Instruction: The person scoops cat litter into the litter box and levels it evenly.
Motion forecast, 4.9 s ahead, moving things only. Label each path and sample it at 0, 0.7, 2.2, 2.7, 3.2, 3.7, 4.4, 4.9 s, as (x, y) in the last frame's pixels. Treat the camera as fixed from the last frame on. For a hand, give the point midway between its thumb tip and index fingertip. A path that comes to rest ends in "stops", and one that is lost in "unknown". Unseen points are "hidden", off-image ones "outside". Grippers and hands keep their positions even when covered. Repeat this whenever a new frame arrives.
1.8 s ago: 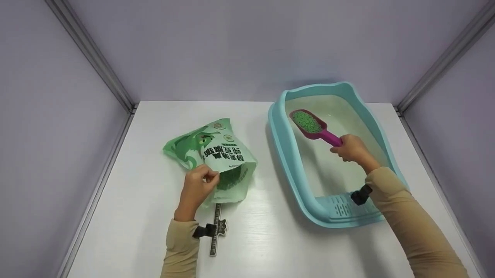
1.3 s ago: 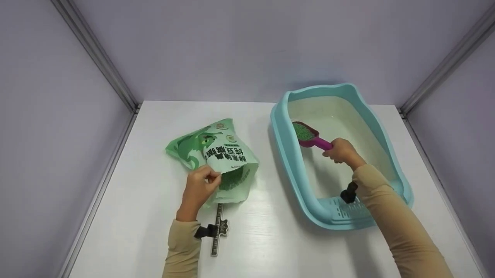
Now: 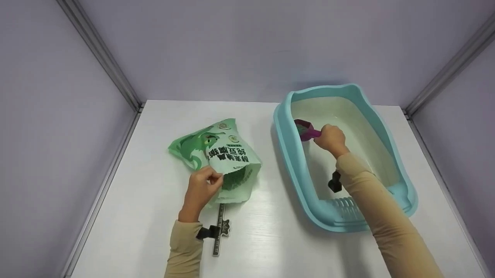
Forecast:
magenta plastic scoop: (308, 132) (311, 126) (325, 120) (326, 124) (326, 128) (330, 134) (335, 143) (337, 146)
right hand: (320, 137) (324, 135) (338, 132) (341, 138) (341, 144) (345, 152) (356, 163) (359, 168)

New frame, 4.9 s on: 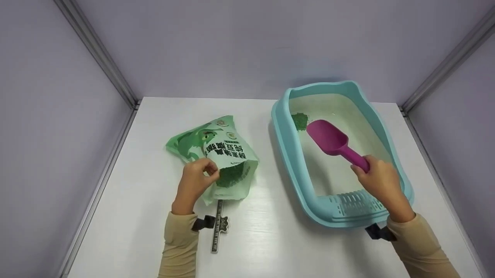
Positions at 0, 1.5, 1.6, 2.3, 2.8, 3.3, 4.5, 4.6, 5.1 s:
magenta plastic scoop: (334, 142) (281, 185) (278, 188) (262, 192) (260, 190) (254, 188) (238, 176) stops
right hand: (356, 163) (310, 201) (307, 203) (285, 207) (279, 208) (270, 206) (249, 190) (249, 189) (255, 197)

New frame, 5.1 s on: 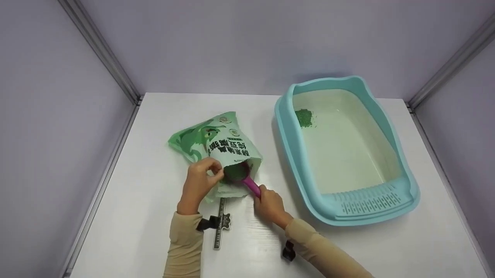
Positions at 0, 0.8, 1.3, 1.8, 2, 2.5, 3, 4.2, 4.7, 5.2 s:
magenta plastic scoop: (242, 175) (243, 180) (243, 181) (244, 183) (244, 185) (247, 186) (247, 186) (250, 193) (256, 194) (261, 196)
right hand: (258, 194) (258, 200) (260, 202) (264, 205) (265, 207) (269, 208) (269, 209) (281, 216) (289, 217) (296, 219)

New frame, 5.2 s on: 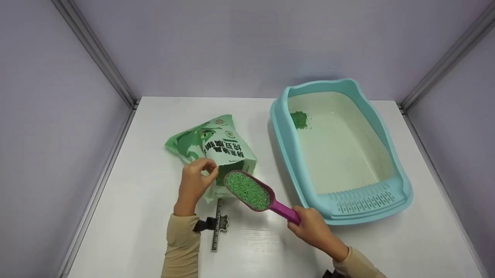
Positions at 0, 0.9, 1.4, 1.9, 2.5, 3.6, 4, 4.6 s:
magenta plastic scoop: (258, 196) (263, 190) (269, 183) (281, 172) (289, 164) (307, 150) (312, 144) (319, 136)
right hand: (293, 219) (300, 214) (306, 208) (316, 200) (322, 193) (336, 178) (341, 173) (346, 165)

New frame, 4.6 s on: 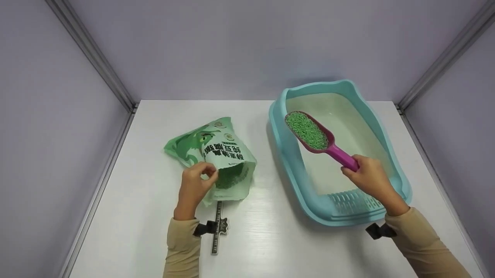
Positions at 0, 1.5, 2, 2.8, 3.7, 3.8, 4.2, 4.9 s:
magenta plastic scoop: (317, 138) (331, 120) (335, 116) (332, 119) (325, 123) (324, 123) (321, 123) (325, 129)
right hand: (345, 167) (354, 146) (355, 140) (351, 139) (337, 139) (337, 138) (333, 136) (338, 140)

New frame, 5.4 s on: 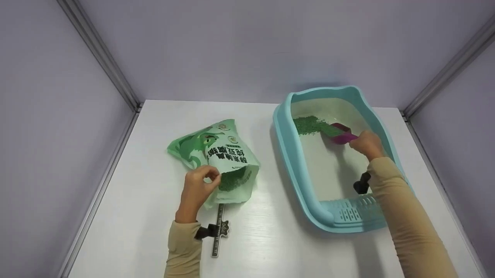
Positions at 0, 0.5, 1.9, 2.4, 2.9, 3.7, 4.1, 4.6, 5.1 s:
magenta plastic scoop: (340, 134) (352, 134) (345, 124) (355, 123) (355, 118) (349, 127) (349, 129) (341, 137) (336, 143)
right hand: (353, 145) (362, 142) (353, 139) (365, 142) (366, 130) (365, 144) (364, 147) (357, 152) (353, 158)

